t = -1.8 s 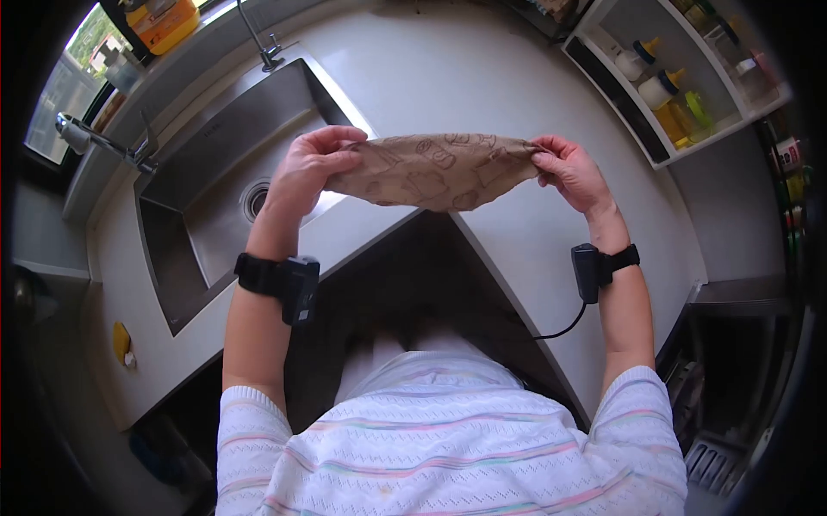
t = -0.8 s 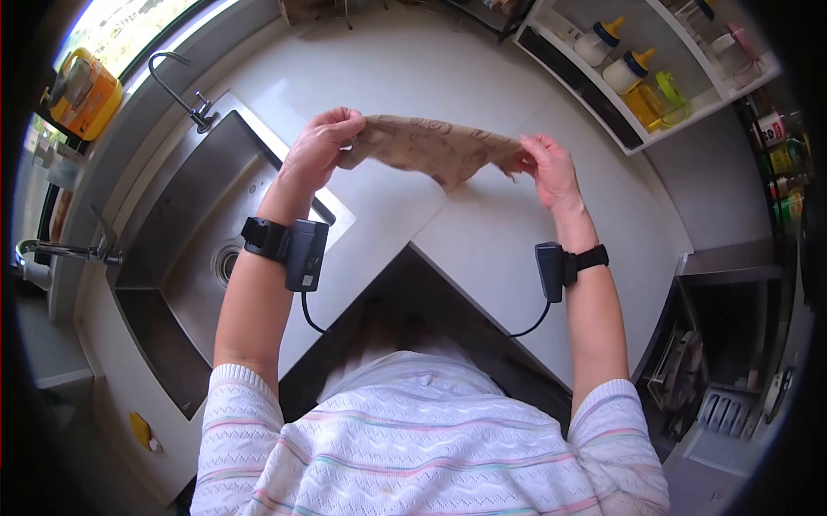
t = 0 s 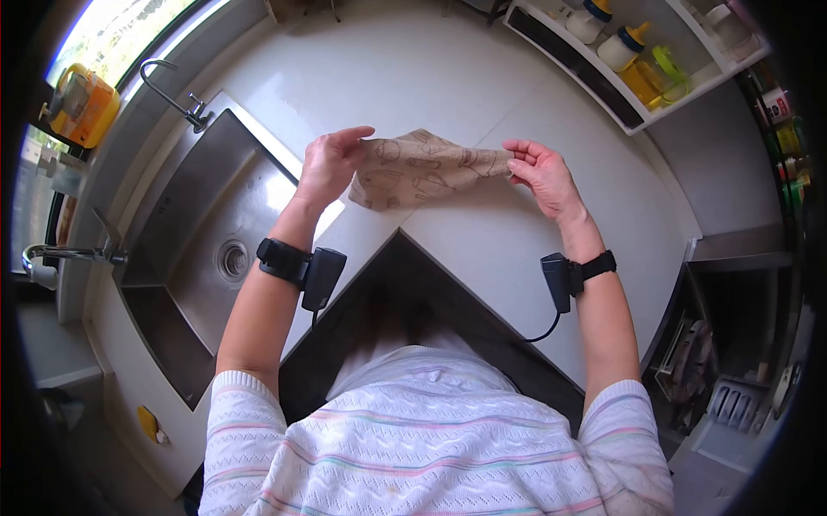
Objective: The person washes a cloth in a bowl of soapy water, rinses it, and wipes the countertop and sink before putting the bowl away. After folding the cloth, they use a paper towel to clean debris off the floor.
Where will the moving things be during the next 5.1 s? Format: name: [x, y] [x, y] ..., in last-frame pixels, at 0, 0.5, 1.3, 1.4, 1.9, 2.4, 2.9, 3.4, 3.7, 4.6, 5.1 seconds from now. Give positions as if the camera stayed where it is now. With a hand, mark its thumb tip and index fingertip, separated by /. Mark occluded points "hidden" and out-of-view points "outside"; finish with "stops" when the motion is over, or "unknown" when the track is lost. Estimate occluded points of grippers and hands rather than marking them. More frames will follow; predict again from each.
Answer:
brown patterned cloth: [424, 168] [467, 129] [481, 7] outside outside outside stops
white paper towel: [162, 437] [162, 437] [162, 437] [162, 437] [162, 437] [162, 437] [162, 437] [162, 437] [154, 438] [156, 369] [162, 314]
left hand: [360, 151]/[370, 133] [393, 105]/[389, 101] outside outside outside [262, 140]/[265, 138] [267, 367]/[268, 360] [259, 439]/[259, 434] [164, 448]/[159, 442] [146, 378]/[146, 377] [145, 272]/[151, 281]
right hand: [511, 160]/[505, 145] [562, 135]/[551, 128] outside outside outside outside [526, 278]/[510, 255] [421, 422]/[416, 412] [384, 432]/[380, 425] [391, 430]/[390, 424] [375, 410]/[373, 404]

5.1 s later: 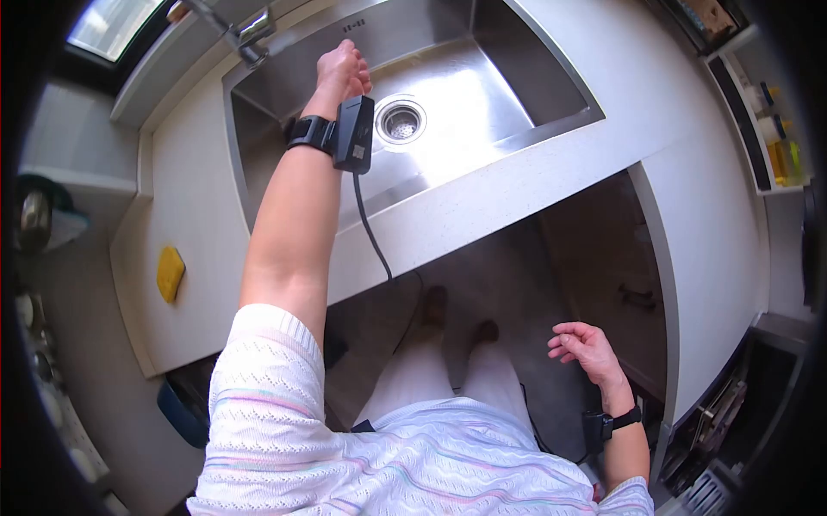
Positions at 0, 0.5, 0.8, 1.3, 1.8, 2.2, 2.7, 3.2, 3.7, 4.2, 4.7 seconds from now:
white paper towel: [306, 117] [369, 68] [400, 124] [476, 278] [494, 354] [490, 349] [481, 339] [458, 347] [459, 346] [471, 347] [432, 317]
left hand: [343, 47]/[348, 59] [388, 54]/[390, 57] [365, 56]/[367, 58] [504, 321]/[531, 283] [488, 357]/[491, 344] [482, 345]/[482, 341] [469, 333]/[473, 329] [455, 346]/[453, 349] [449, 349]/[448, 346] [463, 344]/[463, 343] [426, 323]/[420, 324]
right hand: [558, 339]/[551, 333] [575, 341]/[568, 338] [570, 351]/[563, 348] [554, 350]/[544, 345] [505, 358]/[504, 357] [498, 351]/[498, 347] [494, 342]/[493, 339] [465, 355]/[465, 352] [472, 350]/[471, 346] [474, 346]/[473, 348] [463, 350]/[460, 349]

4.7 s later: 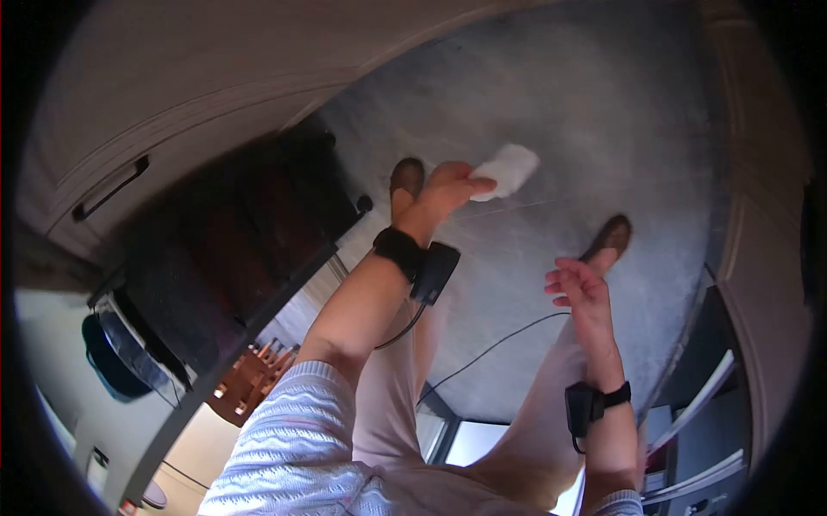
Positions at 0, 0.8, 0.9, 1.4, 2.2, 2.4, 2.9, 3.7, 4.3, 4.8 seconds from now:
white paper towel: [507, 172] [322, 125] [315, 125] [325, 120] [342, 120] [353, 97] [433, 78] [435, 75] [478, 56] [512, 17]
left hand: [487, 185]/[476, 184] [309, 130]/[304, 134] [305, 131]/[298, 135] [335, 134]/[333, 134] [347, 133]/[342, 126] [370, 106]/[363, 103] [430, 79]/[431, 74] [439, 72]/[433, 68] [478, 54]/[474, 49] [519, 24]/[516, 19]
right hand: [559, 273]/[553, 265] [488, 277]/[484, 274] [489, 277]/[486, 273] [501, 255]/[500, 259] [511, 272]/[506, 269] [525, 270]/[518, 265] [525, 281]/[518, 278] [537, 271]/[529, 272] [566, 270]/[556, 267] [603, 276]/[593, 270]

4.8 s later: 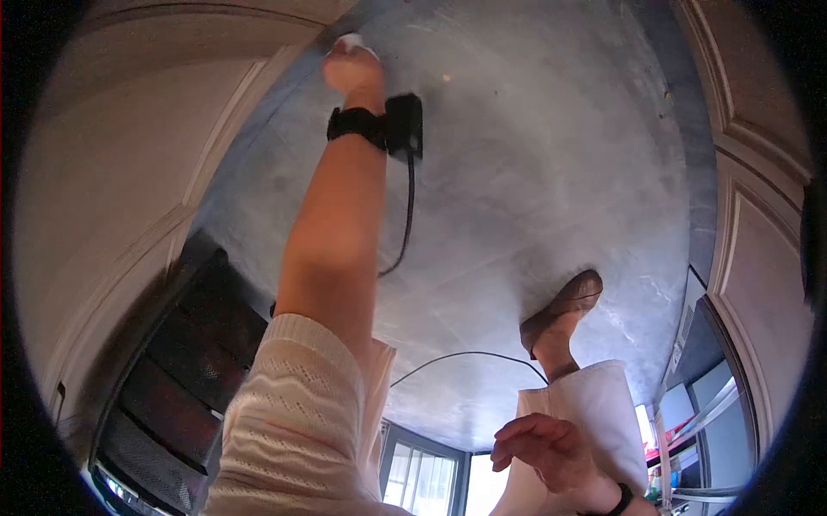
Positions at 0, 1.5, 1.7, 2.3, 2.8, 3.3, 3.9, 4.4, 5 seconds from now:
white paper towel: [351, 44] [363, 19] [380, 6] outside outside outside outside [621, 48] [613, 40]
left hand: [363, 50]/[359, 43] [382, 24]/[371, 16] [405, 8]/outside outside outside outside outside [612, 51]/[622, 50] [600, 25]/[606, 25]
right hand: [513, 444]/[498, 436] [597, 378]/[587, 367] [634, 345]/[627, 339] [669, 324]/[667, 316] [670, 327]/[668, 314] [662, 342]/[663, 328] [664, 348]/[665, 334] [668, 319]/[669, 303] [666, 329]/[668, 314]

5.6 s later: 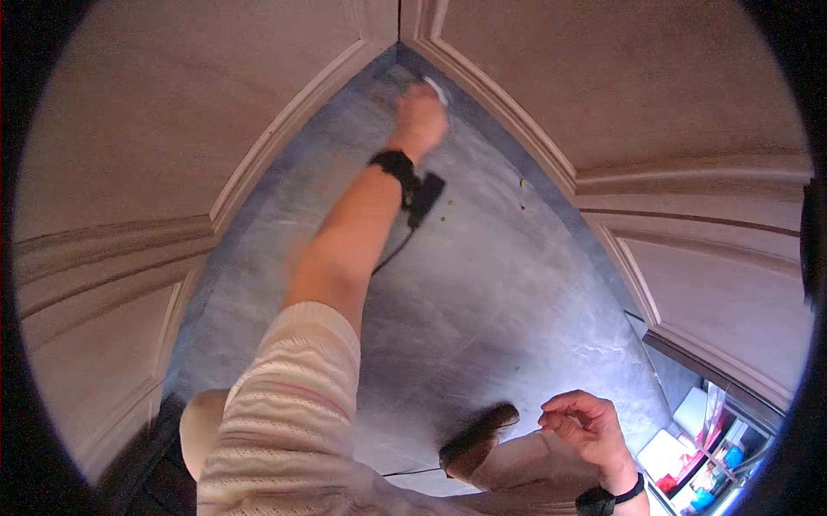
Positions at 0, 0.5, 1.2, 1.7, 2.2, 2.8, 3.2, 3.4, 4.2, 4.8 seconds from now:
white paper towel: [434, 90] [410, 79] [422, 82] [415, 76] [471, 203] [402, 67] [465, 136] [469, 179] [466, 155] [400, 68]
left hand: [435, 115]/[432, 101] [433, 110]/[424, 90] [427, 106]/[419, 85] [427, 101]/[419, 84] [465, 211]/[472, 203] [408, 89]/[402, 69] [457, 157]/[466, 136] [454, 176]/[463, 166] [459, 163]/[465, 159] [418, 94]/[415, 80]
right hand: [550, 422]/[547, 410] [552, 422]/[549, 408] [543, 434]/[540, 424] [541, 433]/[536, 421] [529, 402]/[524, 390] [540, 408]/[536, 396] [530, 396]/[522, 381] [531, 401]/[524, 387] [545, 414]/[541, 402] [547, 429]/[540, 417]

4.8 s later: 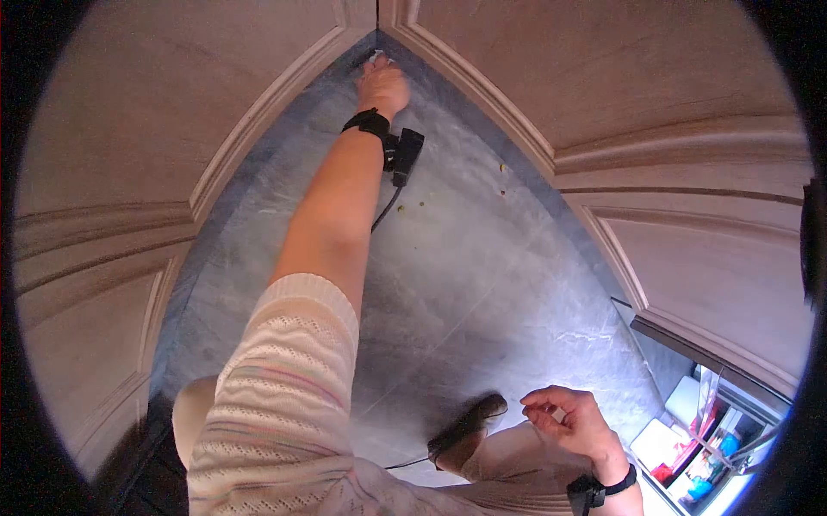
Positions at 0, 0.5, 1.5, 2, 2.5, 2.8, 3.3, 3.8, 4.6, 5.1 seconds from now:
white paper towel: [377, 57] [386, 69] [369, 61] [394, 75] [395, 87] [400, 83] [401, 86] [395, 91] [394, 102] [398, 104]
left hand: [396, 82]/[393, 69] [395, 89]/[395, 75] [392, 85]/[393, 72] [396, 96]/[405, 86] [385, 75]/[384, 71] [394, 72]/[384, 72] [392, 64]/[382, 70] [385, 81]/[381, 79] [387, 92]/[376, 92] [390, 79]/[393, 69]

